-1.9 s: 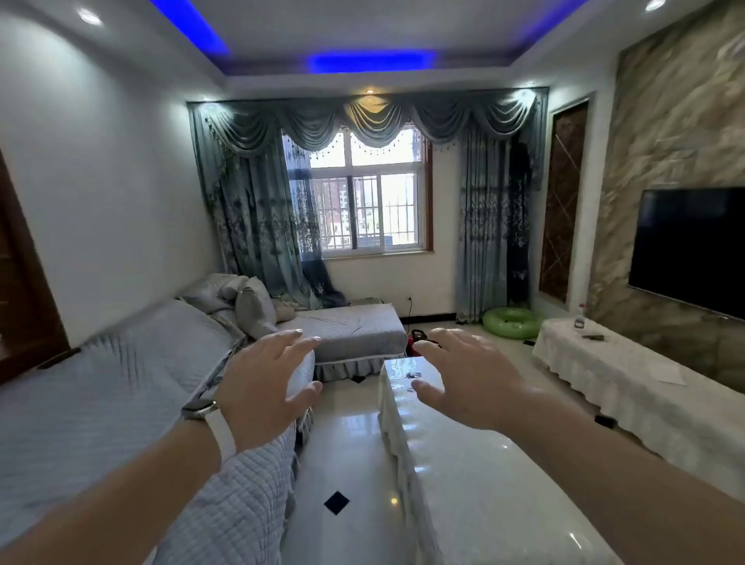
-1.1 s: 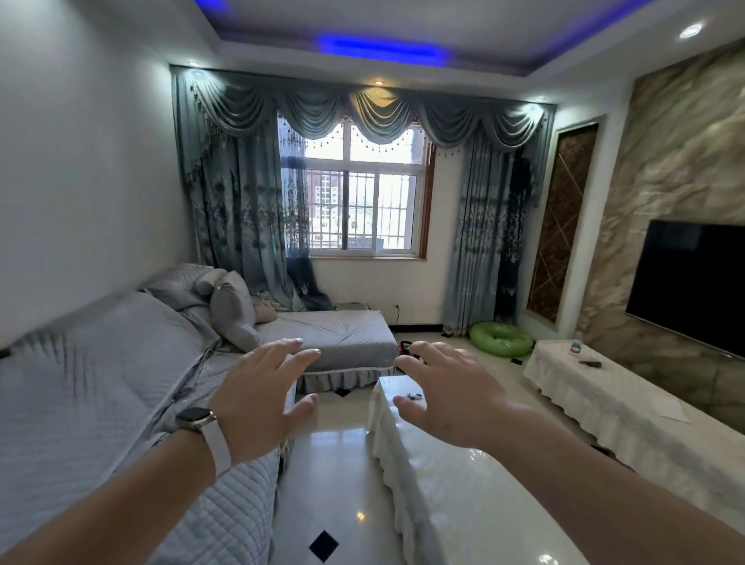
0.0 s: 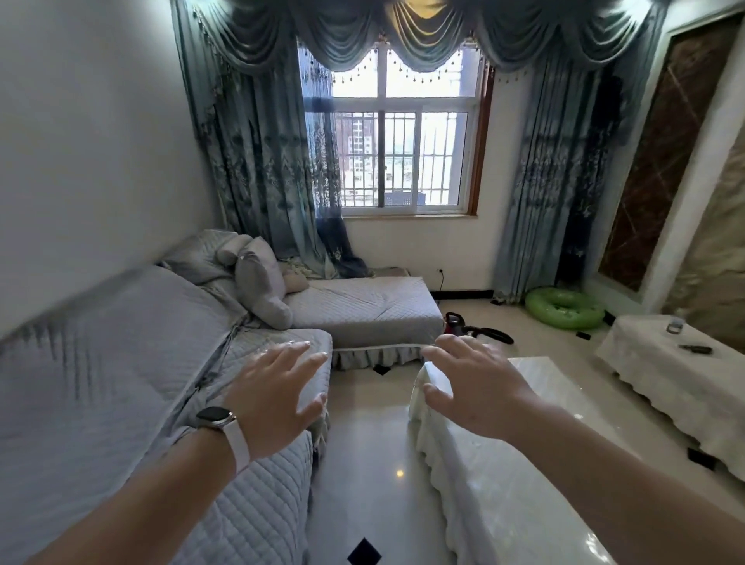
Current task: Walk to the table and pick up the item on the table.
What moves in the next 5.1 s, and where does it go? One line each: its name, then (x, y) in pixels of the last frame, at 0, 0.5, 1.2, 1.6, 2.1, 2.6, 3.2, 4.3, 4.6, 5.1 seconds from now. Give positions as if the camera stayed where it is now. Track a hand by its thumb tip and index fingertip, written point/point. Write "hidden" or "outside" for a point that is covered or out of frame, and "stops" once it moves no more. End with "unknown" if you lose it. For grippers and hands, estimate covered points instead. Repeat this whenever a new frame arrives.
key bunch with white oval fob: (468, 389) (468, 389) (468, 389) (468, 389) (468, 389) (468, 389) (468, 389) (470, 387) (470, 382) (478, 354)
single metal key with white tag: hidden hidden (469, 413) (469, 413) (469, 413) (469, 413) (469, 413) (465, 411) (466, 406) (482, 372)
left hand: (324, 395)/(323, 352) (368, 348)/(367, 325) (355, 298)/(358, 289) (388, 289)/(390, 283) (429, 277)/(432, 273) (462, 289)/(470, 287) (472, 339)/(480, 342) (467, 384)/(464, 385) (468, 378)/(466, 379) (487, 350)/(485, 350)
right hand: (425, 385)/(423, 353) (428, 345)/(428, 324) (397, 296)/(405, 293) (422, 294)/(428, 288) (455, 286)/(461, 281) (481, 299)/(491, 301) (477, 346)/(483, 353) (461, 411)/(466, 413) (465, 406)/(466, 407) (491, 369)/(489, 370)

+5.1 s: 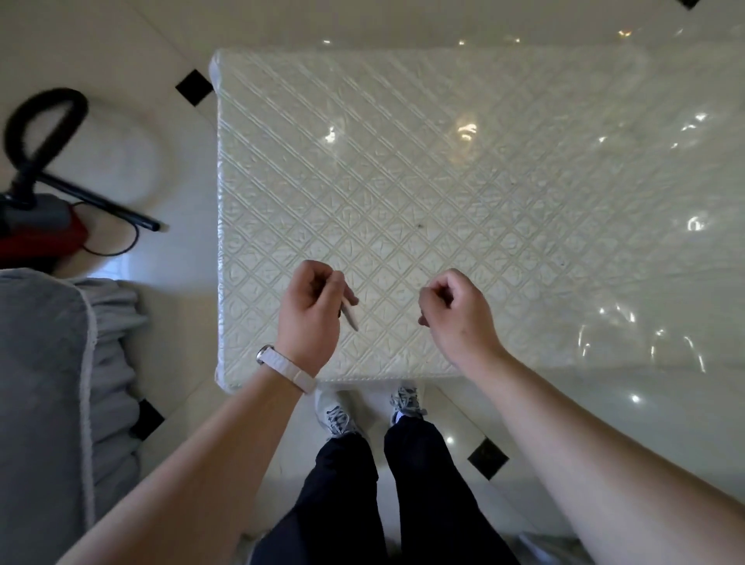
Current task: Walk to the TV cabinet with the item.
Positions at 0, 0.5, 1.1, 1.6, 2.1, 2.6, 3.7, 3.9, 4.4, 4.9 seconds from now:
key bunch with white oval fob: (347, 312) (374, 310) (735, 498) outside hidden outside outside hidden outside outside
single metal key with white tag: (424, 319) (515, 362) outside outside hidden hidden hidden hidden outside hidden
left hand: (335, 274)/(338, 284) (376, 247)/(380, 272) outside unknown
right hand: (424, 292)/(428, 301) (517, 305)/(525, 321) outside outside unknown

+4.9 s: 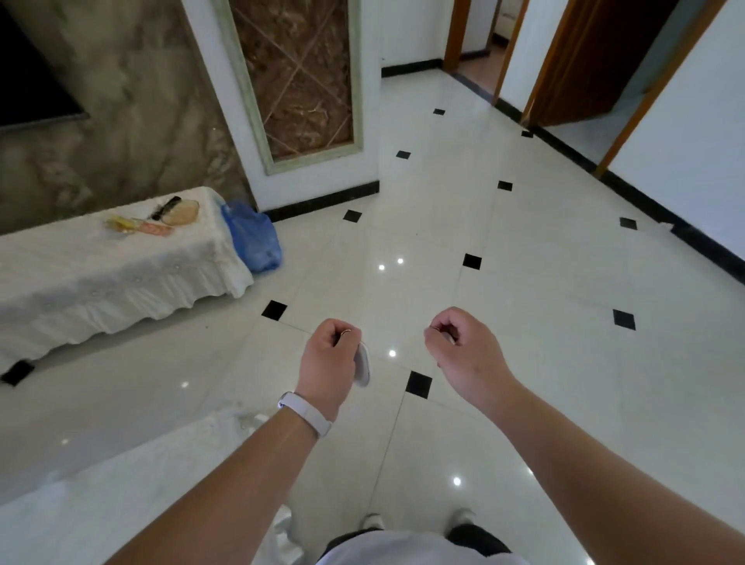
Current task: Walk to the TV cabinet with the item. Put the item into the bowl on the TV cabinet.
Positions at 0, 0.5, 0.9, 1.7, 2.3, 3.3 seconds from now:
key bunch with white oval fob: (361, 363) (348, 246) (320, 182) (154, 136) (114, 123) (166, 198)
left hand: (352, 333)/(357, 340) (338, 226)/(343, 230) (308, 165)/(314, 166) (141, 123)/(144, 122) (101, 114)/(104, 114) (156, 194)/(160, 195)
right hand: (432, 335)/(433, 341) (404, 208)/(406, 211) (357, 149)/(360, 151) (188, 101)/(191, 105) (147, 94)/(147, 95) (172, 181)/(173, 182)

